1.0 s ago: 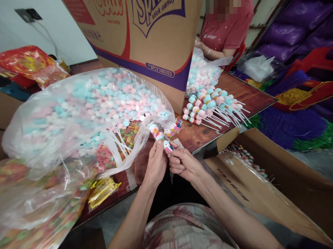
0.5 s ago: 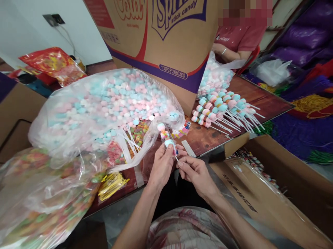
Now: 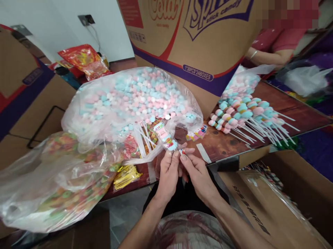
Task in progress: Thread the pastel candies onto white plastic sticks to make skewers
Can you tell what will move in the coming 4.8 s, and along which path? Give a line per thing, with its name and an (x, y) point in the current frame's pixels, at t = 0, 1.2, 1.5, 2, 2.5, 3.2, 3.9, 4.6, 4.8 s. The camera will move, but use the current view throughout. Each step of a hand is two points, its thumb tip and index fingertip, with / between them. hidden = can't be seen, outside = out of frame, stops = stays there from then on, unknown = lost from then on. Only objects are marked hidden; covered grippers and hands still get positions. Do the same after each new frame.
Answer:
pastel candy skewer: (166, 138) (143, 138) (141, 137) (138, 137) (139, 138) (154, 135) (168, 140) (166, 139) (164, 139)
clear printed candy wrapper: (165, 137) (143, 138) (141, 136) (138, 137) (138, 137) (154, 134) (169, 139) (166, 138) (165, 137)
gold twist tie: hidden hidden hidden hidden (157, 140) (155, 149) (166, 154) stops
left hand: (180, 151)/(185, 149) (143, 150)/(140, 151) (144, 151)/(139, 153) (141, 151)/(137, 153) (142, 149)/(138, 153) (154, 146)/(154, 152) (164, 151)/(162, 152) stops
right hand: (180, 155)/(181, 166) (169, 136)/(169, 140) (157, 146)/(156, 146) (160, 146)/(157, 146) (166, 136)/(165, 139) (162, 150)/(161, 152) (169, 150)/(167, 151) (164, 152)/(167, 155) (163, 151)/(169, 157)

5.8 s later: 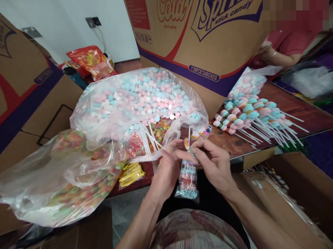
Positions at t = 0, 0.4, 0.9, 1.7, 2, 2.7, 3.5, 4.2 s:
pastel candy skewer: (187, 176) (192, 145) (292, 169) hidden hidden hidden hidden hidden
clear printed candy wrapper: (187, 178) (191, 144) (292, 169) hidden hidden hidden hidden hidden
gold twist tie: (189, 151) (201, 160) hidden hidden hidden hidden hidden hidden
clear printed candy wrapper: hidden hidden hidden (200, 134) (206, 137) (206, 146) (197, 142) (180, 133)
left hand: (169, 145)/(181, 148) (204, 155)/(209, 167) (193, 150)/(197, 147) (201, 141)/(200, 140) (212, 138)/(210, 139) (208, 142)/(205, 140) (196, 139)/(189, 140) (173, 131)/(174, 133)
right hand: (193, 148)/(191, 154) (206, 164)/(202, 164) (278, 174)/(271, 172) (206, 134)/(205, 137) (209, 146)/(208, 148) (215, 144)/(214, 155) (212, 139)/(215, 152) (247, 133)/(241, 134)

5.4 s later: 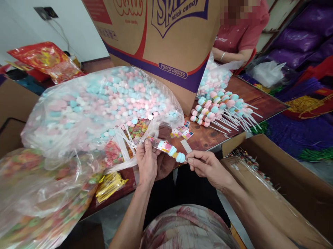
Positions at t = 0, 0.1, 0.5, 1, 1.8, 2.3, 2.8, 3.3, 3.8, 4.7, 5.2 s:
clear printed candy wrapper: (159, 145) (160, 145) (160, 145) (160, 144) (161, 144) (161, 139) (156, 147) (156, 147) (149, 141) (150, 139) (134, 143)
pastel candy skewer: (171, 151) (171, 151) (169, 150) (168, 148) (167, 147) (166, 142) (162, 149) (159, 149) (150, 143) (150, 140) (135, 144)
left hand: (150, 138)/(152, 142) (151, 139)/(152, 142) (151, 139)/(155, 140) (157, 139)/(159, 137) (163, 140)/(165, 142) (166, 142)/(170, 143) (148, 132)/(154, 137) (149, 133)/(158, 139) (152, 134)/(156, 138) (162, 145)/(167, 147) (155, 156)/(161, 149)
right hand: (187, 158)/(187, 163) (185, 159)/(185, 163) (184, 156)/(184, 163) (180, 159)/(176, 164) (182, 155)/(178, 157) (178, 153)/(174, 154) (177, 156)/(173, 158) (171, 157)/(165, 160) (166, 159)/(164, 166) (165, 161)/(168, 171) (153, 153)/(155, 157)

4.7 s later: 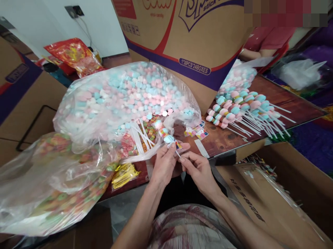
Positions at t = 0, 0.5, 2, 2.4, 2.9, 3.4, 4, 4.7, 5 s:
clear printed candy wrapper: (165, 134) (151, 136) (135, 138) (145, 132) (156, 132) (169, 135) (172, 134) (172, 131) (169, 161)
pastel candy skewer: (166, 135) (153, 137) (135, 140) (145, 133) (156, 133) (169, 137) (171, 136) (172, 133) (169, 161)
gold twist tie: hidden hidden (153, 140) (157, 144) (159, 147) (170, 153) (171, 151) (173, 147) (183, 146)
left hand: (178, 141)/(182, 144) (173, 151)/(178, 144) (140, 150)/(136, 151) (150, 148)/(144, 149) (157, 144)/(156, 150) (167, 154)/(162, 158) (172, 151)/(169, 150) (173, 148)/(169, 150) (164, 142)/(178, 147)
right hand: (180, 157)/(182, 167) (170, 148)/(170, 152) (163, 140)/(161, 144) (163, 140)/(165, 144) (166, 146)/(166, 150) (172, 149)/(175, 154) (171, 148)/(175, 152) (180, 151)/(173, 151) (185, 145)/(184, 151)

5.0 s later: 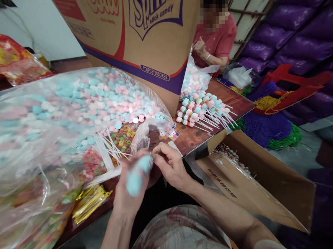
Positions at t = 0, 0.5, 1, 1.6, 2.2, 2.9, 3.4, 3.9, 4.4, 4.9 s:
clear printed candy wrapper: (139, 174) (181, 141) hidden hidden hidden hidden hidden hidden hidden hidden
pastel candy skewer: (139, 174) (181, 143) hidden hidden hidden hidden hidden hidden hidden hidden
gold twist tie: (152, 155) (187, 161) hidden hidden hidden hidden hidden hidden hidden hidden
clear printed candy wrapper: hidden hidden (172, 131) (170, 133) (172, 132) (174, 141) (166, 142) (163, 140) (167, 144) (168, 143)
left hand: (131, 154)/(148, 156) (189, 158)/(189, 160) (171, 134)/(172, 134) (168, 133)/(170, 132) unknown
right hand: (154, 153)/(154, 160) (189, 164)/(183, 169) (220, 147)/(216, 145) (179, 145)/(176, 145) (183, 131)/(183, 137) (183, 142)/(182, 149) (179, 143)/(181, 152) (176, 143)/(180, 155) (171, 147)/(170, 137) (182, 137)/(185, 148)

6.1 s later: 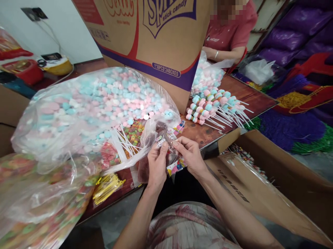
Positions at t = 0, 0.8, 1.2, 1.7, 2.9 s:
clear printed candy wrapper: (170, 149) (167, 153) (143, 162) (134, 170) (172, 166)
right hand: (173, 142)/(176, 149) (170, 145)/(177, 155) (151, 183)/(143, 185) (149, 190)/(144, 185) (170, 154)/(178, 163)

